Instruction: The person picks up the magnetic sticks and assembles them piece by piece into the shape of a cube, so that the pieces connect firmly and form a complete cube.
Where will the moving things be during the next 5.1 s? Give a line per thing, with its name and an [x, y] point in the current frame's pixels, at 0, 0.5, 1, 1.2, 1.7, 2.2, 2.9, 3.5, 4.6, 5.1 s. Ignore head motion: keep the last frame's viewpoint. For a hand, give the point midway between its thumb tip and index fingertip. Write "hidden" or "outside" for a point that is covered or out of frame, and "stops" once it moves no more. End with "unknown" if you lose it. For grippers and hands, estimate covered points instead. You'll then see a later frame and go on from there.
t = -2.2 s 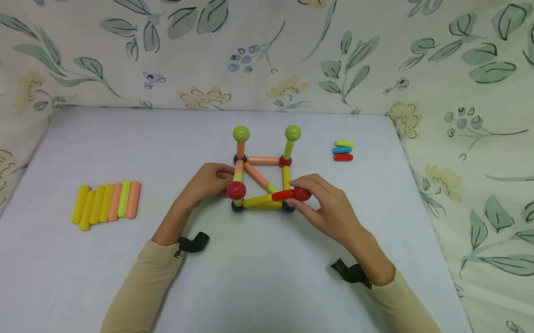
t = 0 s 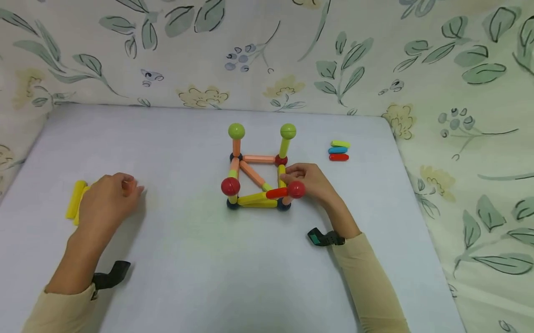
long peach magnetic stick: [133, 194] [135, 193] [155, 185] [172, 173] [245, 149] [286, 170] [285, 177] stops
left hand: [133, 186] [134, 187] [157, 177] [172, 165] [246, 143] [288, 162] [286, 177] [285, 174] [143, 174] [173, 177]

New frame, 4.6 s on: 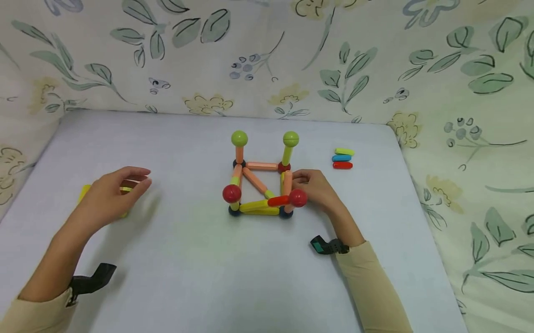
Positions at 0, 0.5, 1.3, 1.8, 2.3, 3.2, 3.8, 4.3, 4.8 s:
short red magnetic stick: [343, 166] [343, 166] [343, 166] [340, 168] [337, 170] [295, 159] [293, 160] stops
left hand: [148, 179] [177, 182] [234, 184] stops
right hand: [287, 182] [287, 182] [289, 182] [326, 161] [335, 169] [294, 158] [292, 160] [298, 164] [290, 183]

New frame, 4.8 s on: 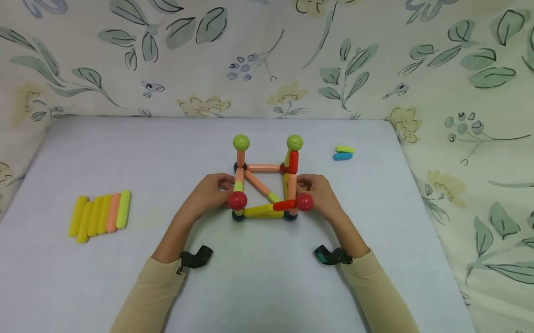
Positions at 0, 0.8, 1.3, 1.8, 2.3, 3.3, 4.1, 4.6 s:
long lime green magnetic stick: [124, 209] [124, 209] [126, 198] [133, 203] [169, 171] [271, 146] [277, 163] [278, 162]
left hand: [234, 189] [218, 182] [121, 200] [129, 208] [168, 171] [268, 148] [274, 160] [274, 161]

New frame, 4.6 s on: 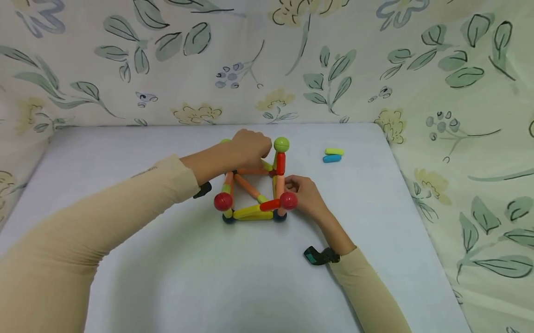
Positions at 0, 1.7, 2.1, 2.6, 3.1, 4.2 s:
long lime green magnetic stick: [266, 165] [253, 162] stops
short blue magnetic stick: [332, 158] [332, 158] [327, 160] [322, 163] [283, 128] [240, 142]
left hand: [262, 163] [224, 192] stops

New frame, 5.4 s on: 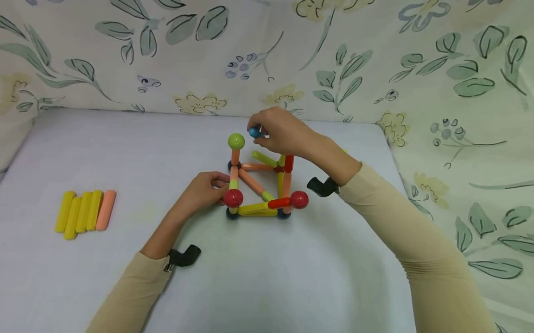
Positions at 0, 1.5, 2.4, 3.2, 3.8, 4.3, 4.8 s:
short blue magnetic stick: [255, 132] [251, 140] [246, 147] stops
left hand: [229, 186] [230, 185] [230, 186] [229, 186] [230, 186] [230, 186] [180, 182]
right hand: [249, 138] [247, 146] [243, 152] [305, 134] [287, 180] [282, 185] [282, 185]

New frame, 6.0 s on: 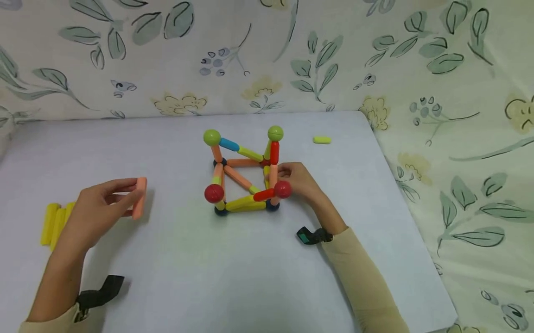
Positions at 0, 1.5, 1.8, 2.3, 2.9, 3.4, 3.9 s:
long peach magnetic stick: [139, 198] [207, 163] [208, 163] [213, 165] stops
left hand: [136, 187] [206, 153] [207, 155] [211, 158] [213, 159] [207, 158] [147, 183]

